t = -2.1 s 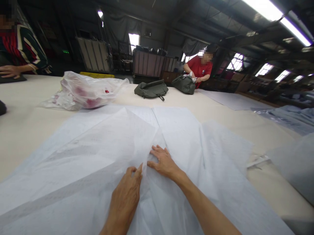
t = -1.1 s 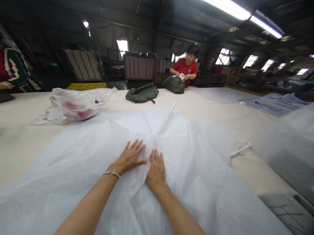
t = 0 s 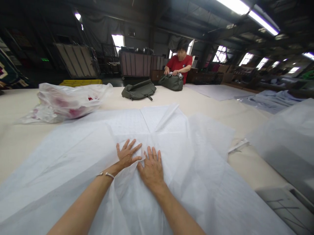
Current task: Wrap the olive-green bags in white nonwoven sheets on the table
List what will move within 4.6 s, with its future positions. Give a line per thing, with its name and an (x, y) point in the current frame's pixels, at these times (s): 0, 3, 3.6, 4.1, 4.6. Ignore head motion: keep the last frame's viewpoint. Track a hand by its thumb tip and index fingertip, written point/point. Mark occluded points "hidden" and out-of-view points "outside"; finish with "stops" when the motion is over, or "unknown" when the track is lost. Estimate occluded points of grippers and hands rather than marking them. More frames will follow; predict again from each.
white nonwoven sheet: (135, 170) (134, 181) stops
piece of clear tape: hidden outside outside (273, 206) (133, 136)
right hand: (138, 163)/(143, 151) outside outside (269, 208)/(279, 221) (131, 135)/(138, 136)

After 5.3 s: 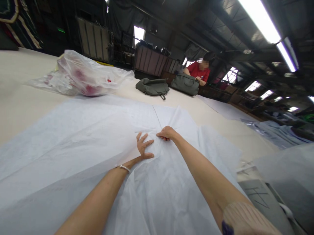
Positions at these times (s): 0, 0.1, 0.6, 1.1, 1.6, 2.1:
piece of clear tape: (156, 136) (156, 136) (157, 135) (164, 131) stops
right hand: (158, 136)/(161, 138) (157, 136)/(161, 137) (157, 136)/(166, 131) (163, 128)/(166, 130) (162, 132)/(160, 132) (158, 150)/(156, 142)

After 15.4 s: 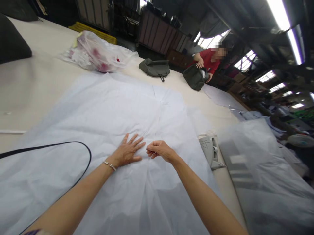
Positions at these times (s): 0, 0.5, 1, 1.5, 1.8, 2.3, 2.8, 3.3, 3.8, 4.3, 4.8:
white nonwoven sheet: (128, 147) (128, 147) (128, 147) (128, 147) (128, 147) (128, 147) (120, 225) (126, 221) (128, 191) (130, 139) (122, 139)
left hand: (141, 158)/(145, 144) (142, 159)/(146, 144) (142, 161)/(144, 145) outside outside outside outside outside (84, 202)/(84, 177) (69, 126)/(54, 122) (74, 114)/(72, 118)
right hand: (146, 148)/(149, 151) (149, 151)/(155, 153) (175, 172)/(174, 168) outside outside outside outside outside outside (163, 126)/(171, 125) (161, 126)/(161, 126)

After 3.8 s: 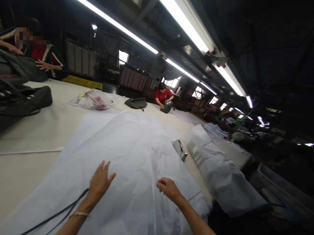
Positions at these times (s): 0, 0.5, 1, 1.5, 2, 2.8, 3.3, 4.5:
white nonwoven sheet: (132, 166) (127, 150) (119, 154) (103, 158) (112, 159) (122, 178) stops
left hand: (111, 172)/(107, 164) (91, 142)/(81, 141) (92, 136)/(88, 140) (69, 131)/(58, 134) (122, 168)/(120, 156) (131, 196)/(133, 189) outside outside
right hand: (158, 186)/(157, 188) (147, 138)/(152, 137) (146, 139)/(146, 140) (130, 125)/(131, 125) (129, 125)/(131, 124) (153, 198)/(149, 192) outside/(148, 213) (147, 214)/(143, 212)

